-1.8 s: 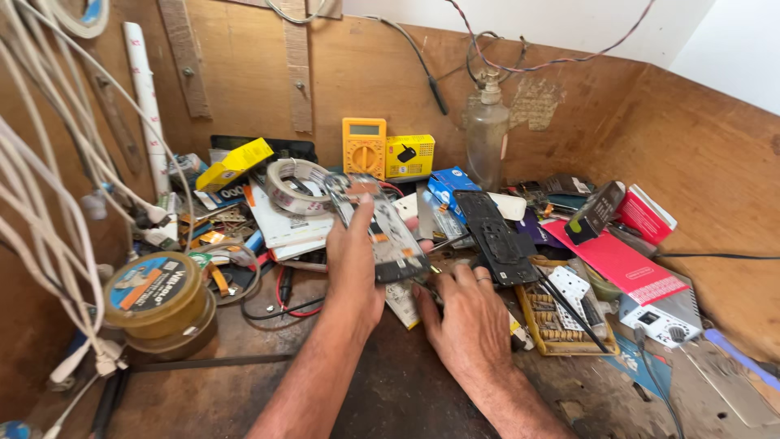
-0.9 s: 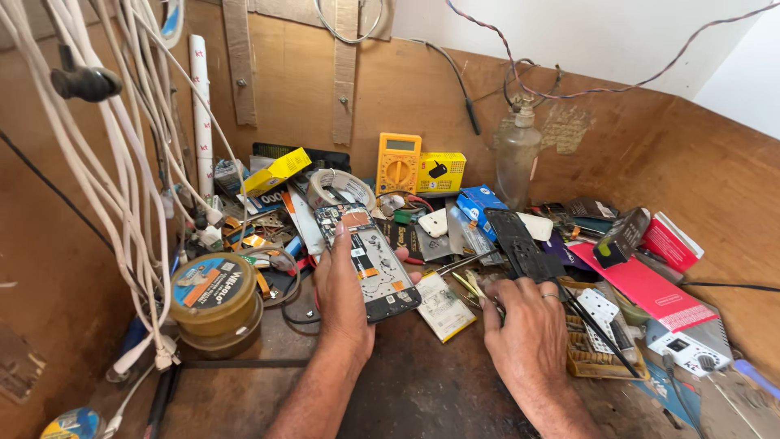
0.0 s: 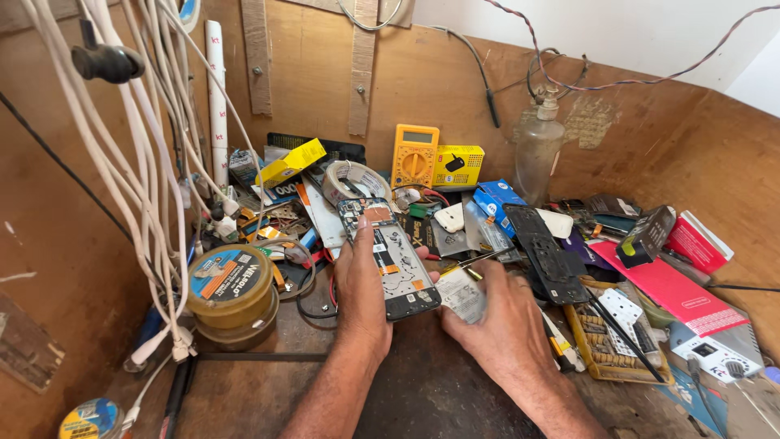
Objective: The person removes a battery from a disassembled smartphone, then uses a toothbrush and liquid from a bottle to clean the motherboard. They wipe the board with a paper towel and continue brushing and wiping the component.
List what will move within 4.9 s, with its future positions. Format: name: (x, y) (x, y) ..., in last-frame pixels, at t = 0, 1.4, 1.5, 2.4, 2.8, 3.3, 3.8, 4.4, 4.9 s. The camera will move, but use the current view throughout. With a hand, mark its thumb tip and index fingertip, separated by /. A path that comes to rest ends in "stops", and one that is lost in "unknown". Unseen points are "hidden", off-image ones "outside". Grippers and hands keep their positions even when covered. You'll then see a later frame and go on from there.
opened smartphone chassis: (394, 261) (418, 281) (417, 281) (416, 280) (415, 279) (424, 278) (428, 274) (429, 289) (433, 286)
white phone battery with yellow edges: (463, 295) (501, 273) (503, 276) (513, 269) (501, 260) (491, 253) (485, 239) (454, 263) (441, 289)
phone motherboard with copper shield: (368, 213) (399, 232) (399, 232) (403, 231) (402, 230) (414, 228) (420, 222) (420, 233) (428, 233)
left hand: (362, 219)/(393, 220) (412, 260)/(422, 247) (410, 258)/(421, 247) (374, 237)/(425, 248) (375, 238)/(425, 250) (388, 248)/(420, 245) (389, 248)/(414, 245) (386, 239)/(425, 239) (406, 254)/(430, 250)
right hand: (449, 311)/(479, 263) (537, 253)/(487, 257) (509, 267)/(488, 259) (537, 256)/(495, 244) (521, 266)/(491, 249) (506, 257)/(496, 243) (505, 239)/(502, 235) (475, 256)/(478, 228) (458, 275)/(456, 250)

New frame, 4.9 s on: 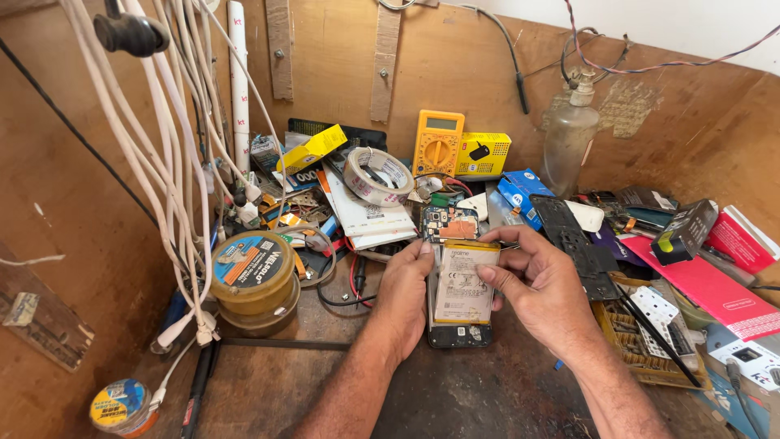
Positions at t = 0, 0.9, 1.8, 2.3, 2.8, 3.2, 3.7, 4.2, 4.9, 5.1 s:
opened smartphone chassis: (456, 280) (456, 281) (455, 282) (455, 284) (454, 284) (459, 298) stops
white phone battery with yellow edges: (466, 284) (458, 288) (457, 291) (458, 290) (456, 293) (460, 306) (466, 307) (562, 261) (585, 265) (582, 266)
phone motherboard with copper shield: (452, 226) (454, 227) (452, 230) (451, 229) (447, 231) (447, 241) (450, 245) (451, 249) stops
left hand: (429, 246)/(454, 243) (424, 239)/(455, 237) (455, 268)/(458, 246) (419, 235)/(452, 239) (423, 245)/(448, 243) (423, 245)/(453, 241) (434, 248)/(459, 246) (452, 271)/(456, 250) (450, 282)/(436, 226) (450, 284)/(435, 227)
right hand: (482, 270)/(482, 244) (469, 279)/(470, 251) (480, 271)/(479, 252) (474, 254)/(472, 248) (467, 249)/(470, 245) (460, 238)/(465, 248) (473, 243)/(487, 252) (591, 230)/(598, 201) (588, 239)/(595, 228) (581, 241)/(586, 228)

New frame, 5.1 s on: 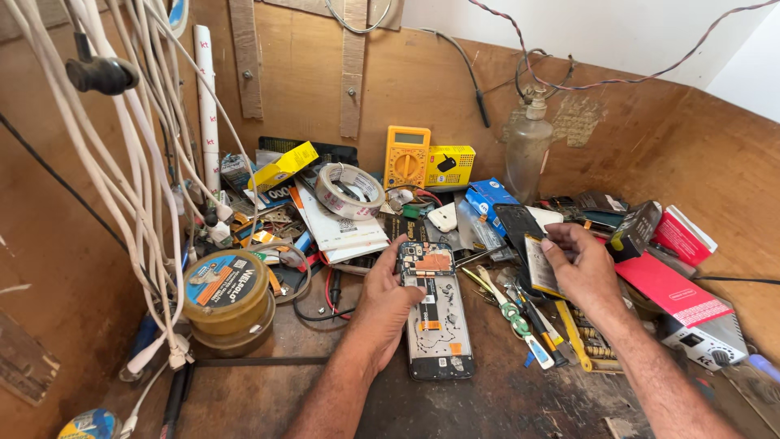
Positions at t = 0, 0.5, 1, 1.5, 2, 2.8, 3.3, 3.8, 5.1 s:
left hand: (423, 293)/(407, 238) (424, 296)/(420, 246) (425, 296)/(423, 249) (424, 296)/(421, 249) stops
right hand: (544, 244)/(548, 231) (466, 263)/(463, 257) (445, 272)/(441, 271) (449, 269)/(445, 267) (446, 267)/(444, 268) (446, 279)/(445, 266) (441, 278)/(437, 272) (437, 278)/(430, 271) (438, 284)/(435, 281)

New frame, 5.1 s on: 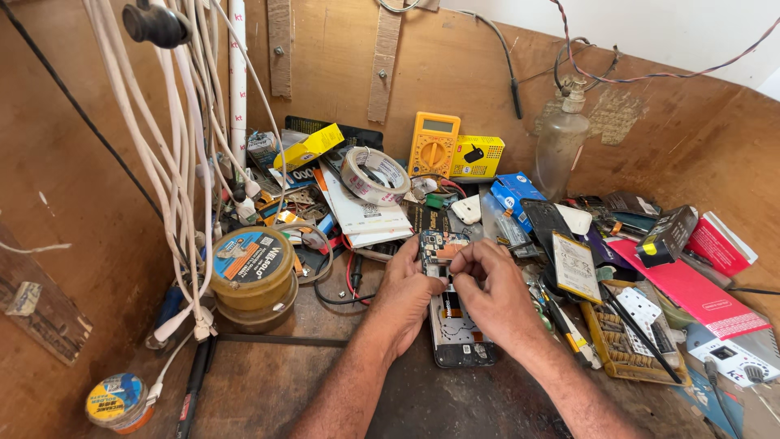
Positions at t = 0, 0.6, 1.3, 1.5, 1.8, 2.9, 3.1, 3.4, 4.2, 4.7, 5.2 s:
phone motherboard with copper shield: (444, 249) (448, 250) (443, 246) (444, 248) (451, 253) (446, 262) (447, 264) (447, 264) (446, 261) stops
left hand: (445, 287)/(442, 235) (447, 286)/(444, 238) (442, 283)/(447, 246) (441, 283)/(446, 243) (442, 285)/(445, 241) (436, 283)/(419, 241) (439, 287)/(421, 246) (432, 277)/(424, 248) (424, 273)/(418, 243) stops
right hand: (461, 276)/(459, 273) (496, 247)/(490, 240) (555, 261)/(552, 257) (565, 276)/(565, 273) (576, 306)/(585, 306) (471, 304)/(476, 293) (469, 307)/(473, 296) (473, 308)/(478, 299) (516, 266)/(507, 250) (505, 250)/(500, 241) (496, 265)/(497, 281)

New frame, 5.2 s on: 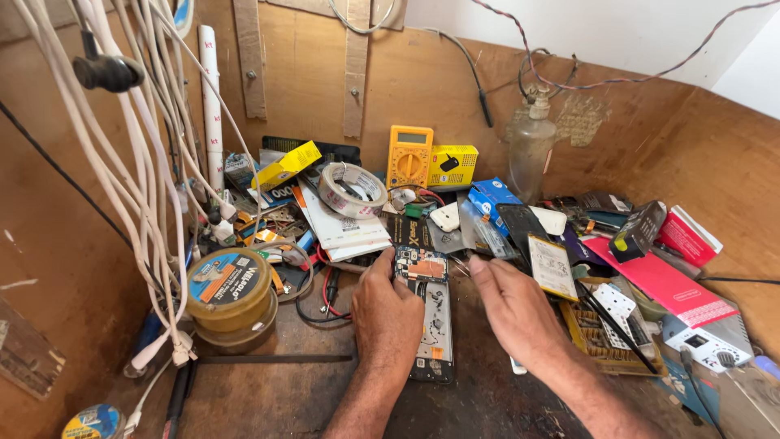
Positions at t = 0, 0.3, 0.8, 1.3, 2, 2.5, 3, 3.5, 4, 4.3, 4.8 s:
phone motherboard with copper shield: (422, 266) (424, 266) (425, 267) (424, 267) (428, 265) (429, 263) (432, 262) (436, 263) (442, 255) (457, 255) (456, 260)
metal tweezers: (468, 270) (476, 286) (461, 288) (458, 289) (465, 285) (480, 283) (487, 284) (485, 276) (495, 254) (515, 257) (516, 262)
left hand: (401, 277)/(395, 253) (401, 281)/(392, 250) (401, 283)/(396, 252) (400, 282)/(394, 251) (402, 281)/(391, 249) (412, 273)/(409, 252) (414, 271)/(415, 251) (417, 273)/(417, 252) (410, 282)/(404, 256) (396, 286)/(383, 245) (407, 288)/(397, 257)
right hand: (472, 270)/(476, 286) (463, 291)/(465, 278) (455, 299)/(456, 284) (456, 300)/(455, 282) (462, 294)/(463, 274) (463, 284)/(467, 273) (471, 300)/(485, 283) (462, 254)/(466, 273) (472, 261)/(469, 265) (486, 261)/(483, 264) (484, 268)/(480, 273)

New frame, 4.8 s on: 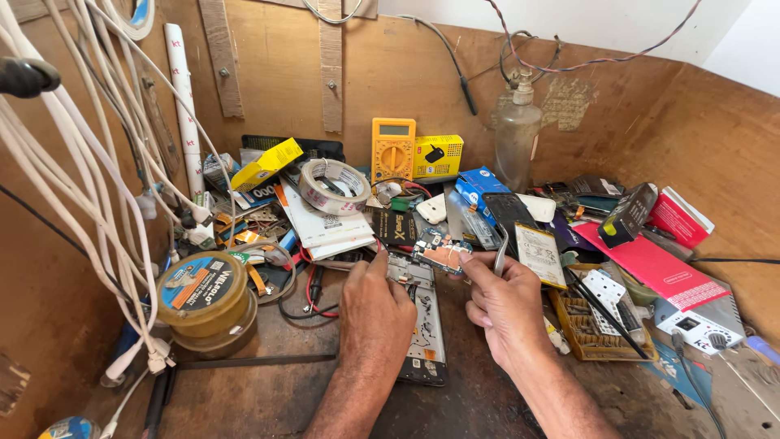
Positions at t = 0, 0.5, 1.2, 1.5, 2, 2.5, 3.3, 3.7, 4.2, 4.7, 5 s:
phone motherboard with copper shield: (441, 252) (432, 253) (408, 258) (407, 262) (407, 265) (405, 266) (407, 268) (406, 265) (402, 264) (411, 260) (429, 263)
metal tweezers: (501, 251) (495, 257) (474, 267) (474, 269) (477, 268) (451, 264) (441, 270) (439, 269) (459, 257) (469, 259) (484, 270)
left hand: (391, 283)/(381, 253) (394, 228)/(389, 216) (414, 257)/(411, 235) (412, 260)/(411, 237) (411, 261)/(410, 239) (407, 260)/(404, 244) (415, 261)/(407, 251) (415, 260)/(407, 245) (407, 259)/(402, 241) (415, 270)/(398, 225) (432, 265)/(415, 227)
right hand: (469, 259)/(466, 264) (463, 259)/(458, 260) (442, 274)/(440, 276) (438, 279)/(440, 285) (444, 272)/(444, 281) (449, 268)/(453, 272) (444, 275)/(450, 277) (438, 277)/(448, 277) (458, 264)/(463, 267) (459, 258)/(461, 266) (456, 267)/(454, 270)

